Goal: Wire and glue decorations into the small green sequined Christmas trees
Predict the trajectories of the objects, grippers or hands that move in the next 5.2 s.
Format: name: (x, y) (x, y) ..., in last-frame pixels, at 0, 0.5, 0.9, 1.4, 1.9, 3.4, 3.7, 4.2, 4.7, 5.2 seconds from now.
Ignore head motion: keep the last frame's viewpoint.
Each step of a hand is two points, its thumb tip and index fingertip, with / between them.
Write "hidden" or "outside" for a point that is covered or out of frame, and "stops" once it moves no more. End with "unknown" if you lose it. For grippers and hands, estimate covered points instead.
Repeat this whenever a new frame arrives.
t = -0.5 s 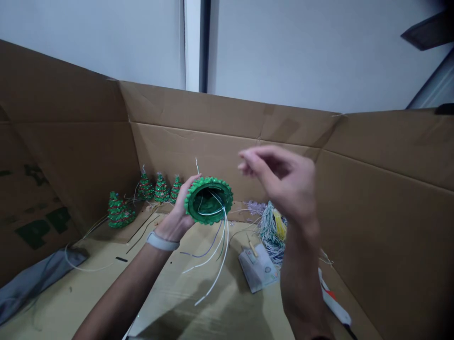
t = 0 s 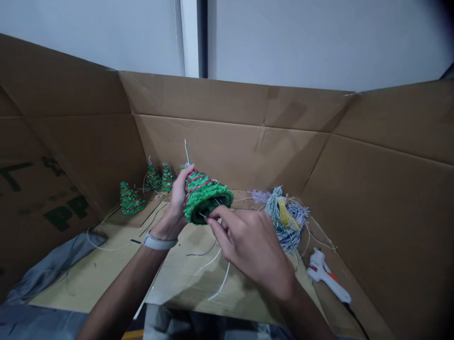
small green sequined Christmas tree with wires: (204, 195) (200, 224) (205, 241) (202, 240) (200, 239) (200, 236) (201, 236) (200, 238) (202, 236) (205, 237)
white hot glue gun: (325, 274) (325, 274) (325, 274) (325, 274) (325, 274) (325, 274) (321, 267) (348, 277) (296, 258) (239, 237)
left hand: (194, 163)/(198, 177) (194, 205)/(193, 205) (205, 227)/(202, 224) (196, 221)/(198, 223) (189, 214)/(196, 223) (189, 217)/(196, 223) (189, 217)/(196, 222) (190, 217)/(197, 224) (191, 215)/(203, 222) (193, 217)/(209, 226)
right hand: (210, 221)/(210, 224) (212, 264)/(210, 266) (214, 291)/(211, 294) (220, 290)/(218, 296) (227, 291)/(226, 297) (244, 278)/(252, 260) (316, 280)/(324, 268) (345, 288)/(353, 275) unknown

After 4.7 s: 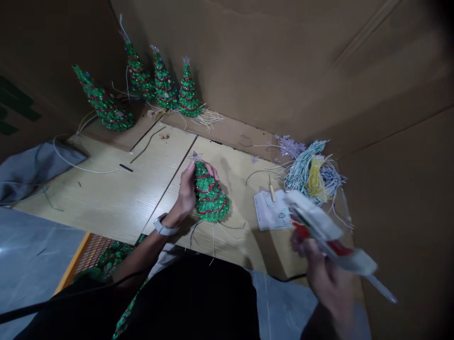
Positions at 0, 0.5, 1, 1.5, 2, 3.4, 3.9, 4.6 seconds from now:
white hot glue gun: (317, 239) (261, 209) (243, 206) (241, 210) (239, 215) (238, 218) (239, 218) (246, 216)
left hand: (194, 161)/(211, 174) (198, 166)/(220, 182) (192, 167)/(214, 184) (193, 167)/(215, 185) (192, 168)/(216, 185) (193, 168)/(218, 186) (194, 168)/(218, 185) (198, 170)/(220, 185)

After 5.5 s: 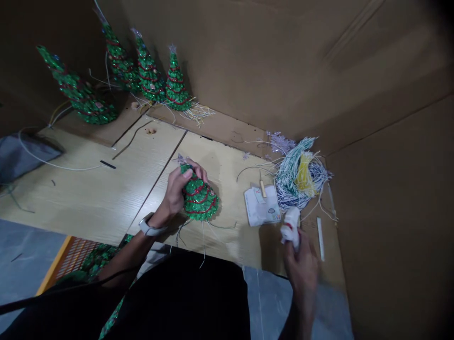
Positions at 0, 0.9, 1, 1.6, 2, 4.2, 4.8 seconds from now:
small green sequined Christmas tree with wires: (197, 195) (180, 181) (177, 179) (171, 177) (179, 192) (191, 233) (192, 231)
white hot glue gun: (292, 229) (289, 244) stops
left hand: (190, 172)/(199, 177) (154, 146)/(166, 156) (147, 143)/(160, 153) (141, 144)/(154, 152) (149, 152)/(158, 160) (113, 178)/(171, 195) (117, 181)/(178, 204)
right hand: (287, 236)/(291, 229) (218, 223)/(213, 219) (199, 219)/(198, 214) (199, 209)/(197, 212) (205, 213)/(201, 214) (217, 243)/(212, 220) (211, 246)/(207, 219)

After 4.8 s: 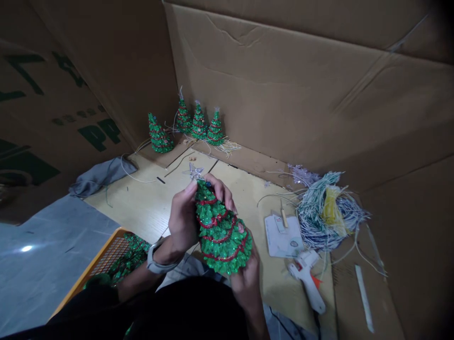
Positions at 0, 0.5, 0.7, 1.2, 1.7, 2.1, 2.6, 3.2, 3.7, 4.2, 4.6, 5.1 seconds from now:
small green sequined Christmas tree with wires: (219, 230) (220, 239) (218, 243) (221, 245) (224, 248) (224, 250) (225, 252) (227, 248) (229, 233) stops
left hand: (197, 178)/(219, 198) (210, 181)/(230, 201) (207, 185)/(228, 203) (213, 189)/(232, 207) (217, 194)/(234, 213) (214, 197)/(234, 208) (214, 198)/(237, 213) (211, 202)/(235, 221) (225, 197)/(237, 219) (221, 208)/(232, 220) (231, 228)/(236, 220) (228, 227)/(234, 214)
right hand: (230, 257)/(229, 230) (252, 229)/(246, 218) (234, 224)/(223, 210) (238, 222)/(228, 216) (240, 224)/(232, 224) (240, 225)/(230, 227) (241, 226)/(227, 226) (240, 234)/(231, 231) (240, 227)/(235, 221) (235, 228)/(231, 222) (238, 231)/(230, 228) (236, 231)/(229, 228)

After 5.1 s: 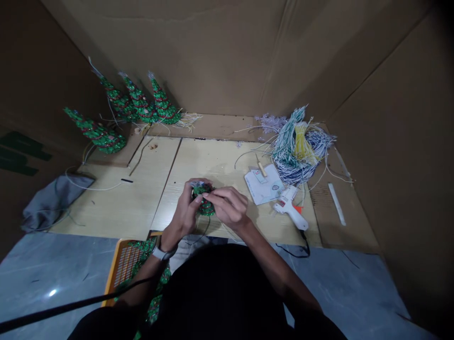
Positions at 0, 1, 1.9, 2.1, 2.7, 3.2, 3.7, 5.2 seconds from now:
white hot glue gun: (291, 207) (291, 207) (291, 207) (291, 207) (291, 207) (295, 202) (282, 213) (237, 203)
left hand: (201, 196)/(205, 183) (203, 198)/(203, 184) (204, 198)/(204, 185) (203, 197)/(204, 185) (207, 193)/(207, 186) (213, 197)/(208, 185) (205, 193)/(208, 184) (206, 194)/(208, 184)
right hand: (212, 197)/(201, 197) (207, 192)/(206, 192) (207, 192)/(206, 192) (206, 192)/(205, 193) (301, 229)/(310, 211) (294, 214)/(298, 201) (283, 234)/(279, 212) (237, 217)/(235, 212)

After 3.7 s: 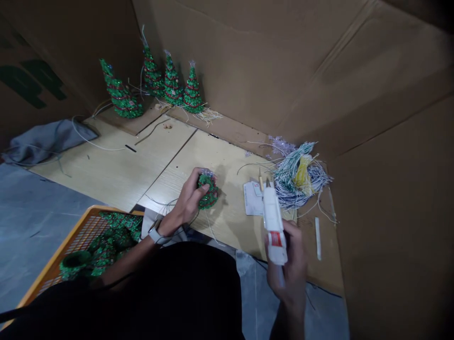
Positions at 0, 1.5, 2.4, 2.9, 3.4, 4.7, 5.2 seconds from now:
white hot glue gun: (274, 227) (235, 203) (234, 205) (232, 206) (233, 206) (237, 201) (236, 202)
right hand: (269, 247)/(272, 224) (234, 216)/(232, 211) (231, 218)/(231, 216) (233, 219)/(232, 215) (233, 218)/(233, 216) (235, 215)/(234, 215) (233, 216)/(232, 212)

